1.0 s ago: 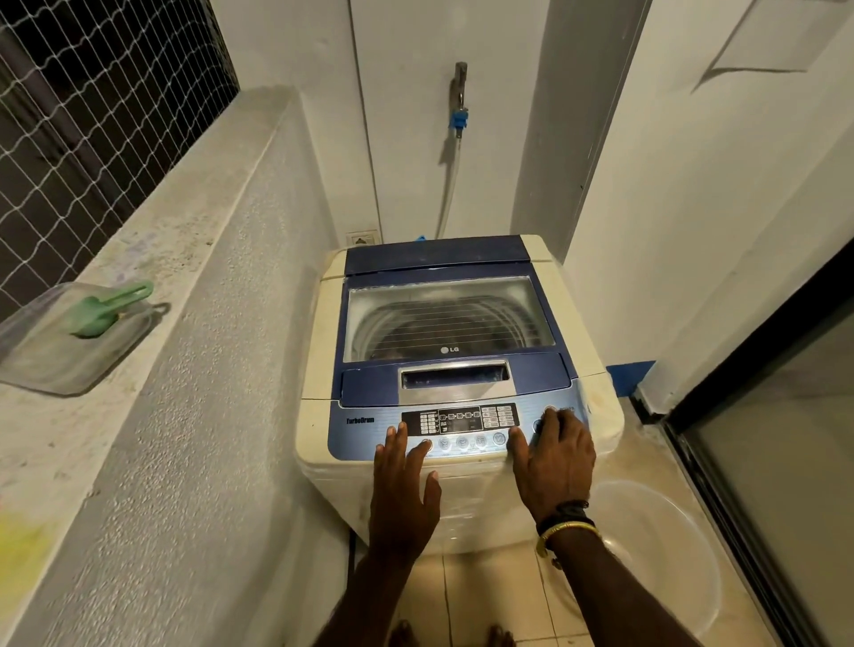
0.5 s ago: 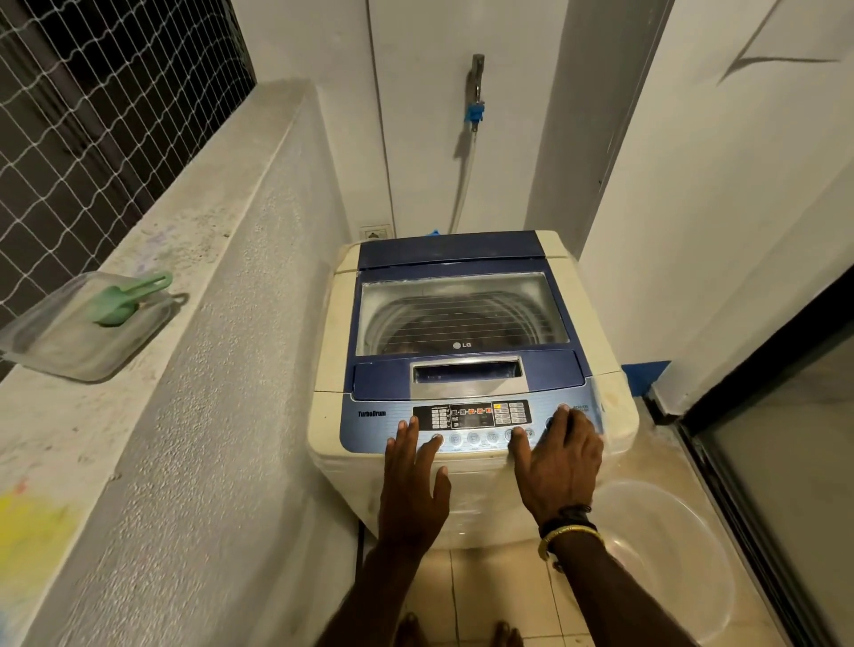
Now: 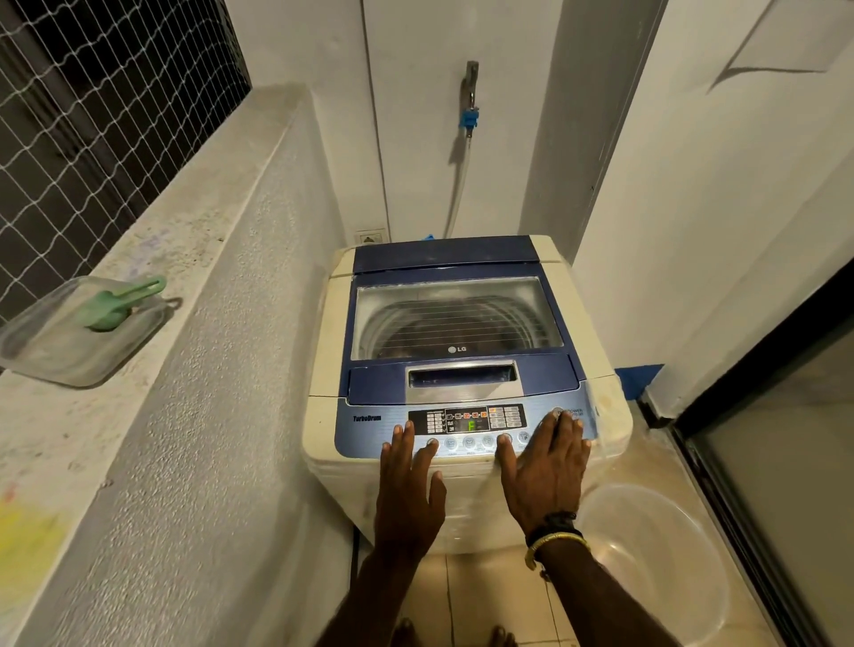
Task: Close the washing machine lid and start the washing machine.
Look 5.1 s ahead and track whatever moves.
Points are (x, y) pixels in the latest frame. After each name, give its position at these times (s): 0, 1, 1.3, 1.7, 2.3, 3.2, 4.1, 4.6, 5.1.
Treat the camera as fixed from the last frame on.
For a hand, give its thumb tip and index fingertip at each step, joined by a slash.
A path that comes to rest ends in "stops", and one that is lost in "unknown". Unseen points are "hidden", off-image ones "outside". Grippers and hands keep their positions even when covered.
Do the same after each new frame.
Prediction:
left hand: (439, 475)/(436, 446) (435, 477)/(436, 446) (422, 481)/(436, 448) (437, 488)/(451, 442) (427, 484)/(451, 445) (436, 453)/(408, 404) stops
right hand: (506, 438)/(554, 420) (509, 444)/(557, 421) (508, 444)/(556, 421) (509, 445)/(555, 422) (509, 445)/(555, 421) (515, 454)/(550, 430) (521, 443)/(543, 430) (514, 436)/(536, 407) (511, 440)/(533, 408)

